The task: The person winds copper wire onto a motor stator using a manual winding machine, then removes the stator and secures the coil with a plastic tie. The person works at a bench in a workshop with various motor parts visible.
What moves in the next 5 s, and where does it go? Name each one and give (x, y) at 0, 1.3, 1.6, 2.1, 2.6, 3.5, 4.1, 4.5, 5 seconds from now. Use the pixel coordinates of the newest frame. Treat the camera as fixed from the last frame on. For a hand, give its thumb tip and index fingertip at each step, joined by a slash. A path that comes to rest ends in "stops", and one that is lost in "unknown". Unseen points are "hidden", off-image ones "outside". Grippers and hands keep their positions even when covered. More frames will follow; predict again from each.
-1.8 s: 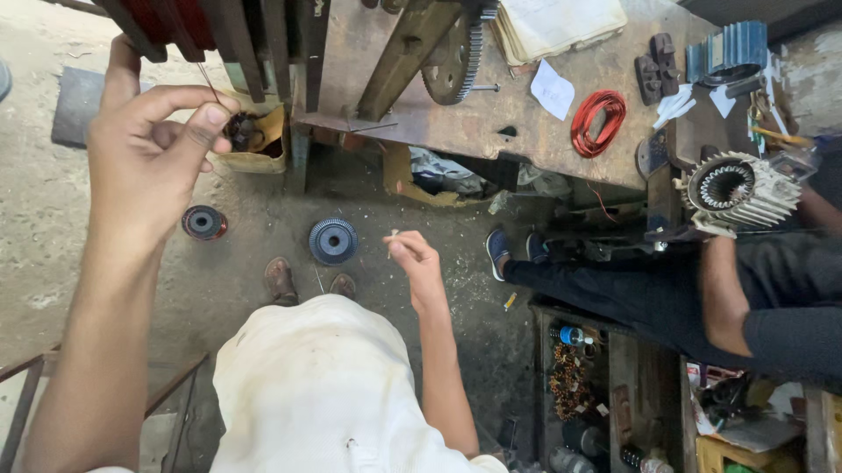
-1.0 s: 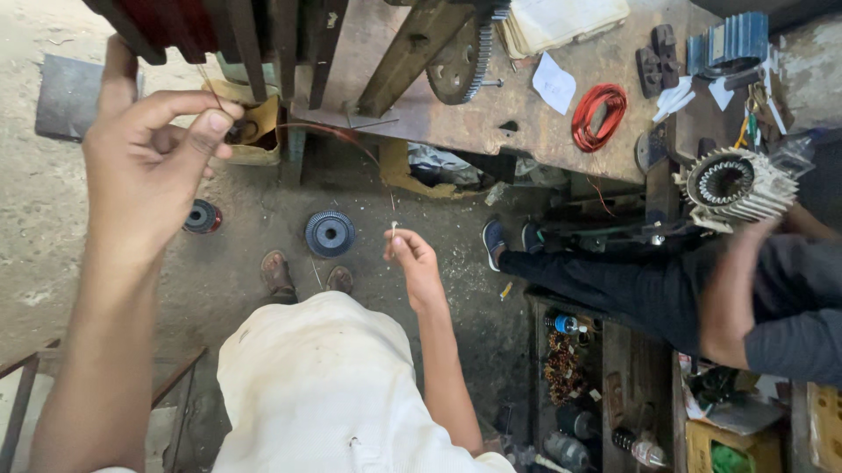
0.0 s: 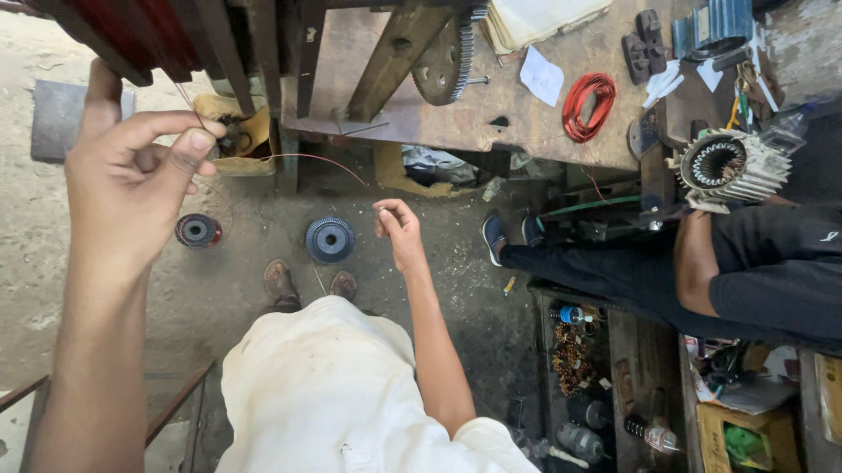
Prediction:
small white wire guide sleeve: (376, 208) (361, 232) (370, 235) (375, 239) (362, 235) (329, 239) (323, 244) (299, 249) (264, 222)
thin copper wire strand: (283, 155) (215, 127) (183, 98) (194, 138) (175, 98) (211, 112) (213, 105) (210, 110) (217, 118)
left hand: (205, 130)/(207, 117) (210, 138)/(214, 127) (212, 129)/(215, 122) (207, 121)/(207, 118) (211, 125)/(213, 120) (220, 126)/(225, 121) (216, 135)/(223, 125) (214, 136)/(219, 123) (219, 143)/(224, 131)
right hand: (380, 212)/(375, 206) (361, 242)/(358, 227) (374, 244)/(373, 240) (379, 250)/(379, 247) (373, 246)/(374, 239) (345, 245)/(347, 234) (338, 258)/(339, 247) (310, 263)/(313, 255) (278, 240)/(279, 229)

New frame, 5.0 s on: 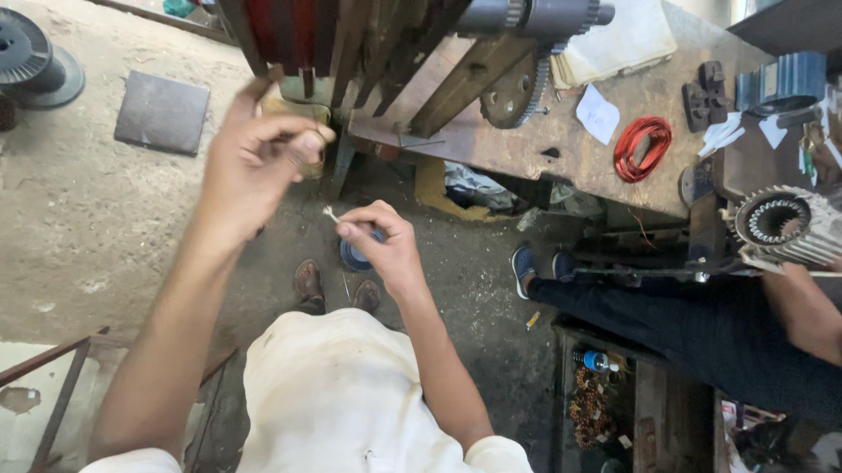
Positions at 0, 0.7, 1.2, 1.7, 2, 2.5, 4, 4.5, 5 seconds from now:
stepped coil former with copper windings: (342, 42) (342, 42) (342, 42) (372, 16) outside outside outside outside outside
metal crank handle: hidden hidden hidden hidden hidden hidden (549, 121) outside (576, 112)
small white wire guide sleeve: (331, 215) (334, 187) (330, 213) hidden hidden hidden (371, 181) (370, 193) (370, 204)
thin copper wire strand: (313, 118) (327, 144) (330, 162) (360, 228) (413, 231) (393, 195) (370, 142) hidden hidden
left hand: (315, 137)/(320, 128) (321, 180)/(332, 166) (323, 194)/(335, 191) (369, 317)/(377, 309) (436, 324)/(440, 319) (395, 258)/(406, 252) (373, 196)/(381, 205) (370, 199)/(378, 212) (371, 211)/(377, 220)
right hand: (340, 233)/(343, 224) (342, 199)/(340, 190) (375, 188)/(410, 148) (396, 100)/(494, 9) (409, 83)/(426, 107) (426, 93)/outside (558, 154)/(562, 143) outside (603, 143)/(600, 127)

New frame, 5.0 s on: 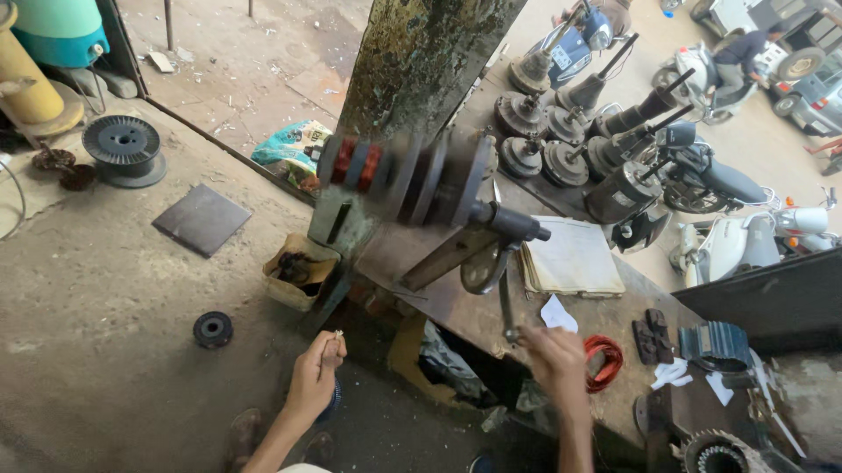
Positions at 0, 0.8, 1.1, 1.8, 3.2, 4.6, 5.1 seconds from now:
stepped coil former with copper windings: (408, 175) (395, 172) (411, 162) (386, 180) (386, 180) (396, 172) (413, 185)
metal crank handle: (508, 313) (545, 258) (524, 272) (479, 299) (542, 209) (500, 305) (545, 245)
small white wire guide sleeve: (338, 336) (333, 340) (349, 319) (342, 333) (329, 348) (340, 328) (346, 329)
left hand: (336, 341)/(339, 352) (333, 346)/(337, 355) (347, 330)/(350, 338) (341, 342)/(344, 352) (326, 357)/(330, 365) (338, 347)/(339, 354) (341, 343)/(344, 354)
right hand: (527, 341)/(524, 328) (578, 268)/(575, 260) (495, 249)/(496, 241) (482, 321)/(481, 311) (556, 215)/(557, 208) (508, 339)/(511, 329) (573, 240)/(576, 232)

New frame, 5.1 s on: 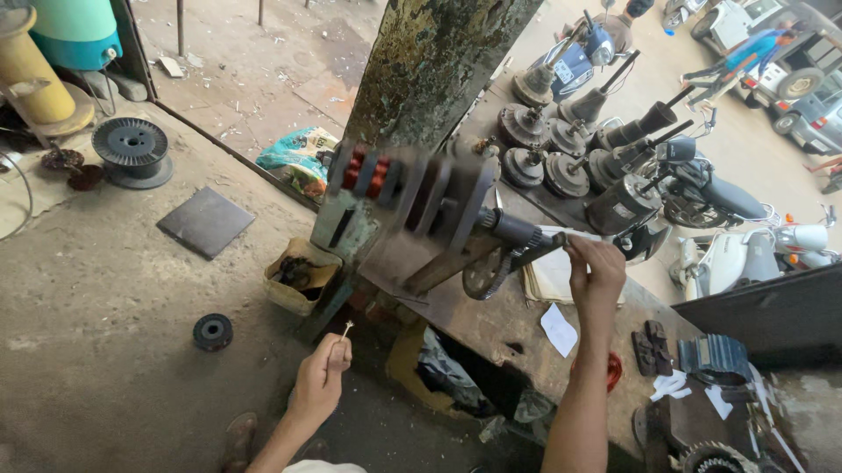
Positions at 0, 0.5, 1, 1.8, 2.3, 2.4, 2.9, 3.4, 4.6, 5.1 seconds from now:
stepped coil former with copper windings: (414, 191) (397, 177) (395, 167) (400, 175) (403, 172) (412, 171) (399, 172) (397, 195) (403, 185) (407, 198)
metal crank handle: (542, 250) (510, 275) (486, 293) (490, 312) (542, 236) (532, 213) (492, 318) (522, 222) (482, 304) (534, 218)
small white wire guide sleeve: (346, 330) (344, 325) (340, 337) (330, 350) (334, 338) (334, 338) (331, 343) (339, 348) (333, 351) (334, 344)
left hand: (341, 343)/(344, 355) (340, 341)/(344, 352) (335, 351)/(339, 361) (325, 368)/(330, 379) (330, 350)/(332, 361) (329, 349)/(332, 358) (327, 357)/(331, 364) (333, 358)/(333, 368) (331, 358)/(333, 365) (329, 355)/(332, 361)
right hand: (569, 245)/(573, 238) (495, 248)/(498, 240) (477, 318)/(488, 317) (496, 343)/(499, 337) (562, 234)/(565, 232) (544, 216)/(545, 214) (495, 347)/(503, 343) (531, 227)/(531, 227) (485, 320)/(488, 313) (546, 218)/(547, 212)

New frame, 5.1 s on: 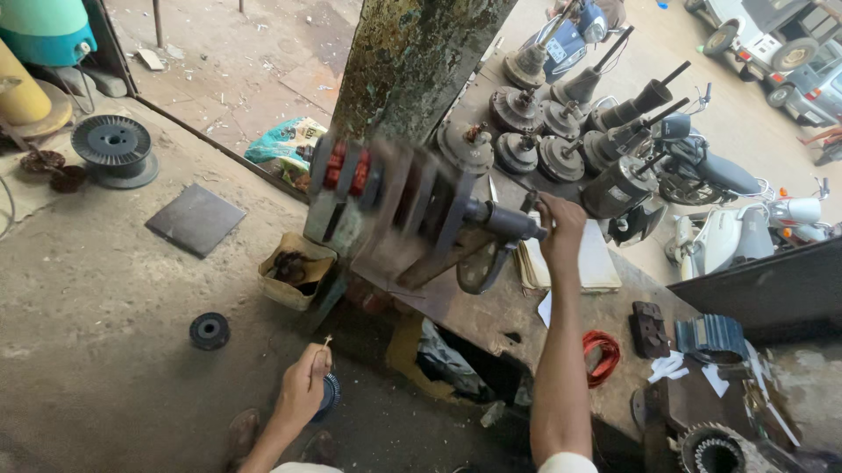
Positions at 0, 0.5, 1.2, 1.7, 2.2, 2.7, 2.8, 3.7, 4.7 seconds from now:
stepped coil former with copper windings: (395, 191) (393, 173) (389, 175) (389, 175) (405, 174) (397, 165) (395, 160) (387, 165) (388, 172)
metal crank handle: (528, 205) (517, 242) (501, 296) stops
small white wire guide sleeve: (326, 342) (346, 311) (335, 342) (333, 358) hidden hidden hidden hidden hidden
thin copper wire strand: hidden hidden (344, 316) (366, 270) (358, 250) (369, 225) (372, 219) (414, 124) (381, 215)
left hand: (322, 354)/(326, 359) (342, 326)/(345, 332) (334, 355)/(345, 363) (362, 292)/(383, 279) (359, 259)/(369, 260) (367, 171)/(364, 179) (371, 161)/(374, 169) (415, 103)/(413, 123) (360, 255)/(363, 233)
right hand: (540, 205)/(541, 198) (480, 298)/(481, 294) (432, 324)/(429, 315) (354, 324)/(355, 313) (447, 170)/(436, 168) (406, 190)/(442, 135) (408, 182)/(446, 127) (428, 180)/(478, 108) (391, 191)/(452, 134)

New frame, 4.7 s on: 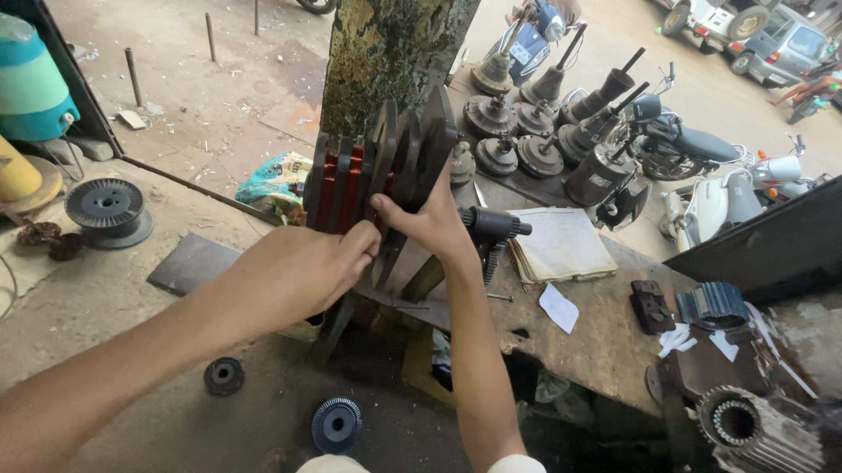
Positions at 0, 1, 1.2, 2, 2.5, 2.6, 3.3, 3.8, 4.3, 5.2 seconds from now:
stepped coil former with copper windings: (375, 184) (377, 191) (377, 188) (367, 191) (377, 187) (377, 188) (362, 217) (359, 199) (376, 208) (360, 208)
thin copper wire strand: (376, 223) (365, 279) (360, 276) hidden hidden hidden (360, 187) (365, 284) (366, 278) (379, 336)
left hand: (364, 264)/(362, 243) (363, 289)/(372, 301) (351, 280)/(358, 295) (339, 186)/(347, 190) (329, 177)/(341, 185) (321, 173)/(331, 181) (352, 210)/(353, 214) (368, 307)/(380, 323) (359, 308)/(377, 319) (378, 368)/(389, 377)
right hand: (380, 201)/(427, 138) (392, 197)/(418, 141) (387, 205)/(402, 156) (379, 221)/(395, 155) (391, 202)/(431, 130) (389, 208)/(426, 139) (379, 288)/(395, 307) (381, 271)/(385, 285) (384, 277)/(418, 149) (406, 245)/(405, 231)

